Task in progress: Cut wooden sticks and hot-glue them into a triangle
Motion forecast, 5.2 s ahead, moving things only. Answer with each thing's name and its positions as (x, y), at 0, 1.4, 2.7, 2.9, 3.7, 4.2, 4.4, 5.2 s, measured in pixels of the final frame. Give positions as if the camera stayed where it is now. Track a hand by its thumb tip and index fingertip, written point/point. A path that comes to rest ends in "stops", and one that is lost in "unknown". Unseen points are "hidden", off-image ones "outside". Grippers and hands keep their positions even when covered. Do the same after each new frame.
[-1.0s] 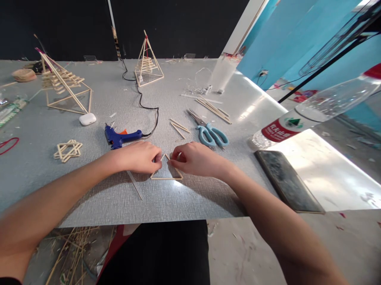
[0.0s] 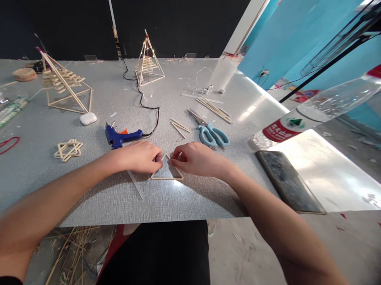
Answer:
left hand: (157, 165)/(154, 167) (162, 186)/(154, 164) (160, 162)/(150, 164) stops
right hand: (173, 162)/(176, 164) (186, 176)/(189, 171) (173, 161)/(175, 163) stops

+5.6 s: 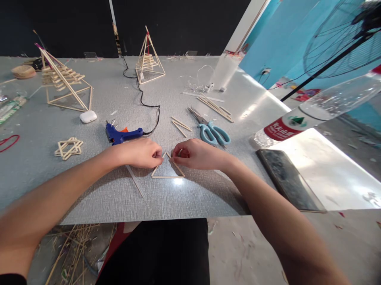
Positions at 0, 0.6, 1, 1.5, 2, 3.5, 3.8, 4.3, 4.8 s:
left hand: (160, 162)/(150, 162) (157, 164)/(152, 163) (145, 170)/(150, 163) (146, 172)/(150, 162) (147, 172)/(150, 162) (160, 166)/(151, 164) stops
right hand: (173, 161)/(176, 162) (185, 168)/(181, 164) (189, 174)/(183, 164) (188, 176)/(184, 164) (188, 176)/(183, 165) (177, 163)/(180, 165) stops

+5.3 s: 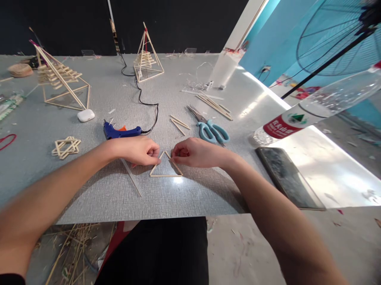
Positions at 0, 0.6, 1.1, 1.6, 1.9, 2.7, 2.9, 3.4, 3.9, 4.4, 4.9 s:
left hand: (160, 164)/(149, 162) (158, 165)/(149, 162) (147, 166)/(149, 161) (149, 165)/(149, 162) (149, 165)/(149, 162) (151, 167)/(148, 161) (148, 166)/(148, 161) (152, 167)/(149, 160) (147, 179)/(148, 161) stops
right hand: (174, 162)/(176, 163) (173, 161)/(177, 163) (186, 172)/(179, 166) (178, 170)/(179, 165) (178, 170)/(180, 166) (178, 169)/(181, 167) stops

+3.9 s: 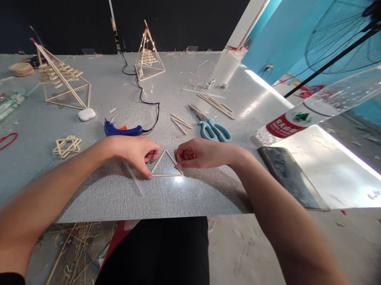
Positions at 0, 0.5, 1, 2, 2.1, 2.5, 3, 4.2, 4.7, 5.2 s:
left hand: (148, 178)/(149, 160) (149, 177)/(149, 161) (149, 177)/(149, 161) (152, 156)/(146, 161) (153, 157)/(147, 161) (155, 158)/(148, 161) (155, 159)/(148, 162) (164, 160)/(151, 162) (164, 162)/(153, 163) (161, 162)/(153, 163)
right hand: (178, 168)/(183, 168) (177, 169)/(183, 168) (177, 169)/(183, 168) (186, 176)/(183, 166) (188, 184)/(184, 167) (188, 180)/(186, 169) (186, 179)/(187, 173) (175, 161)/(181, 164) stops

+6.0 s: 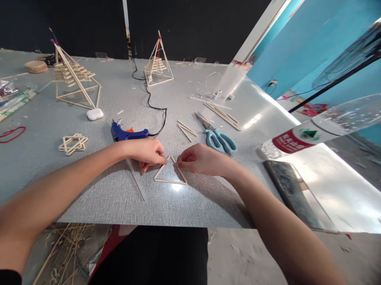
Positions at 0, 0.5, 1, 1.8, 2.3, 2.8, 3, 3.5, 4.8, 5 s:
left hand: (165, 166)/(157, 167) (165, 166)/(157, 167) (165, 166)/(156, 165) (166, 165)/(156, 165) (167, 164)/(155, 164) (167, 165)/(155, 164) (168, 165)/(156, 164) (167, 164)/(155, 164) (150, 177)/(158, 169) (151, 177)/(159, 168)
right hand: (177, 166)/(183, 172) (177, 166)/(183, 172) (177, 166)/(183, 171) (177, 166)/(182, 171) (177, 166)/(182, 171) (177, 167)/(182, 171) (177, 166)/(182, 171) (178, 165)/(183, 171) (201, 183)/(199, 180) (201, 184)/(195, 181)

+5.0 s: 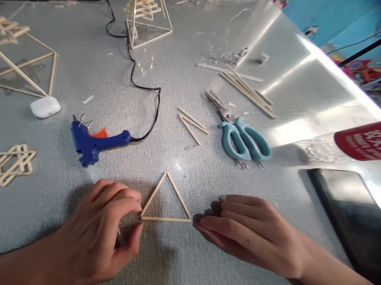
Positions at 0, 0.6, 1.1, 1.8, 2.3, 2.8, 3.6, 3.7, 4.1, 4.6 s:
right hand: (210, 225)/(201, 225) (205, 223)/(196, 220) (203, 222)/(197, 219) (202, 226)/(198, 226) (201, 224)/(198, 224) stops

